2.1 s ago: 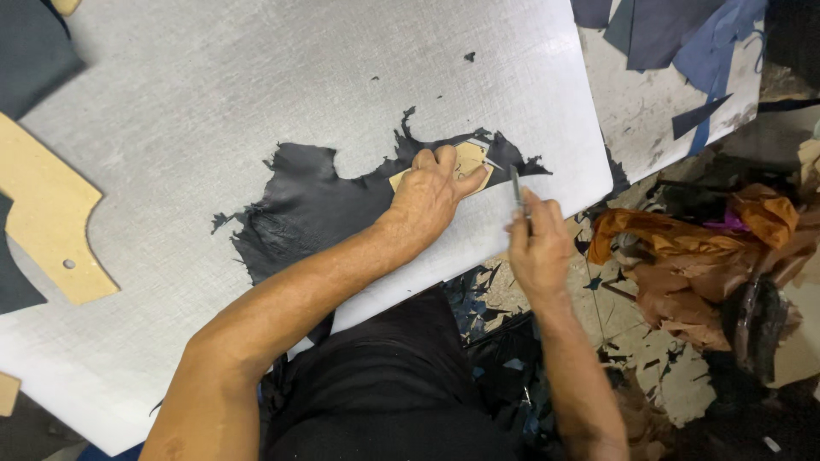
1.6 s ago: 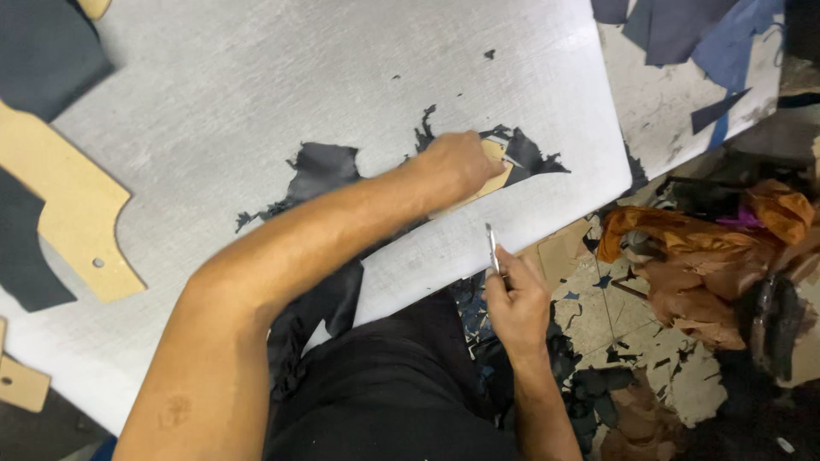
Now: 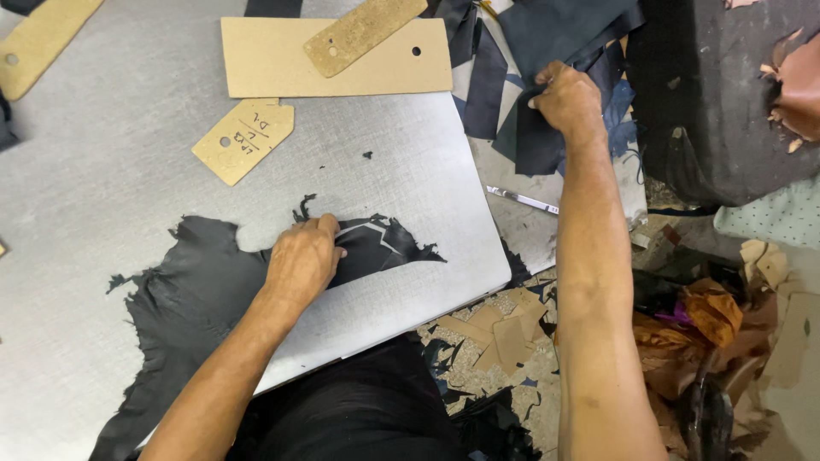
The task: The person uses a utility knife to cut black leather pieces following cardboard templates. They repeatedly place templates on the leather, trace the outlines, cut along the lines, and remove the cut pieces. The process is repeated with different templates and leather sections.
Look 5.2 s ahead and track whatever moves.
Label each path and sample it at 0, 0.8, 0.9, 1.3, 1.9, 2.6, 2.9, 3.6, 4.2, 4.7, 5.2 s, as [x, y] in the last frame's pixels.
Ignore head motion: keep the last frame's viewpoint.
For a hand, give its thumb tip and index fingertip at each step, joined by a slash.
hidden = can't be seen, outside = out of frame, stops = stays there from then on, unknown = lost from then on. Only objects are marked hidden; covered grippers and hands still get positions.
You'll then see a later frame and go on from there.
tag-shaped cardboard template: [243, 140] [243, 140] [243, 140] [243, 140] [243, 140] [214, 151] [529, 268] hidden hidden hidden hidden
large ragged black leather piece: [199, 295] [199, 295] [199, 295] [199, 295] [199, 295] [199, 295] [199, 295] [199, 295] [207, 289] [190, 277] [213, 276]
bunch of cut black leather pieces: [538, 134] [294, 149] [265, 128] [257, 107] outside stops
left hand: [343, 249]/[330, 235] [232, 108]/[243, 102] [210, 99]/[233, 98] [219, 91]/[221, 62] outside [222, 317]/[221, 298] [244, 319]/[234, 302] [273, 326]/[260, 305] [179, 262]/[164, 268] [292, 280]/[260, 230] [265, 272]/[237, 221]
right hand: [529, 103]/[538, 78] [285, 128]/[275, 116] [251, 95]/[242, 83] [228, 54]/[214, 10] outside [266, 152]/[249, 143] [550, 257]/[547, 251] [495, 261]/[498, 248] [251, 199]/[266, 187] [258, 185]/[266, 171] [339, 231]/[349, 182]

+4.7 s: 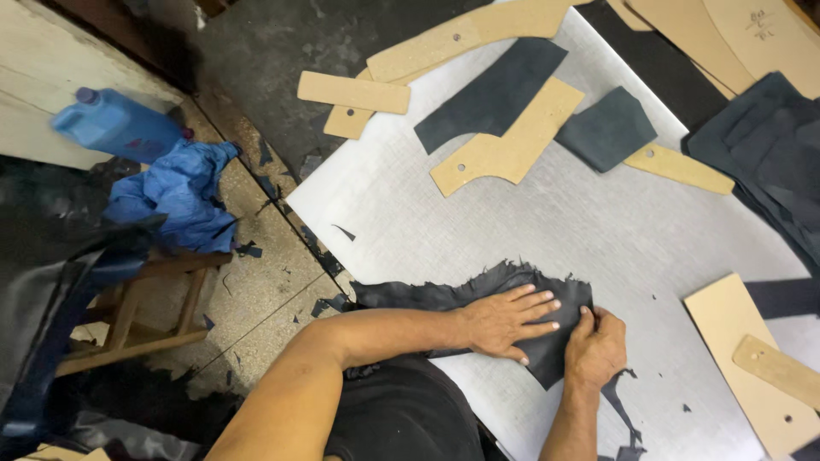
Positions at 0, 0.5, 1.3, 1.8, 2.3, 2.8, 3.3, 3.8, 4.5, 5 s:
long narrow cardboard template: [680, 168] [680, 168] [679, 182] [678, 178] [646, 199] [538, 275] [479, 360] [608, 406] [531, 346] [529, 340]
large ragged black leather piece: [512, 297] [542, 332] [553, 339] [553, 339] [553, 339] [553, 339] [544, 323] [548, 331] [556, 325] [556, 325]
left hand: [525, 368]/[556, 327] [527, 346]/[562, 312] [627, 175]/[631, 163] [624, 185]/[630, 172] [597, 222]/[596, 205] [515, 283]/[518, 272] [467, 329]/[483, 328] [452, 290]/[461, 289] [523, 359]/[542, 315] [517, 353]/[539, 310]
right hand: [588, 311]/[600, 312] [566, 382]/[614, 379] [575, 387]/[619, 399] [582, 379]/[625, 390] [571, 370]/[605, 372] [578, 393]/[590, 384] [483, 391]/[487, 366] [579, 436]/[607, 430] [513, 386]/[531, 367] outside

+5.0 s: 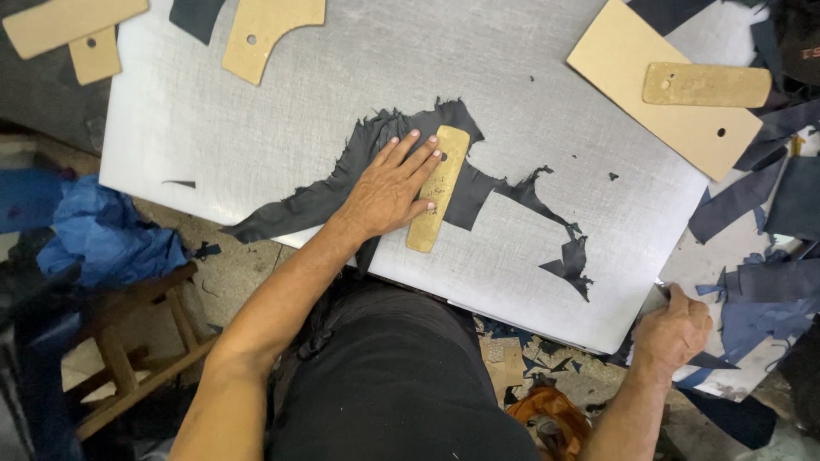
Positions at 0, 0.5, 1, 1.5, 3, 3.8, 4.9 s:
metal utility knife: [664, 292] [568, 205] [458, 132] [488, 144] [439, 263] [424, 272] [650, 179]
long narrow cardboard template: [438, 190] [444, 194] [449, 198] [450, 196] [446, 207] [445, 208] outside
large ragged black leather piece: [378, 160] [378, 160] [378, 160] [378, 160] [378, 160] [378, 160] [609, 216]
left hand: [436, 209]/[437, 154] [443, 220]/[449, 157] [447, 232]/[460, 158] [448, 230]/[459, 158] [478, 161]/[474, 153] [459, 165]/[466, 151] [444, 145]/[443, 127]
right hand: [673, 306]/[679, 295] [576, 223]/[576, 197] [486, 148]/[467, 129] [513, 164]/[498, 143] [436, 267]/[448, 246] [429, 290]/[433, 271] [615, 189]/[619, 196]

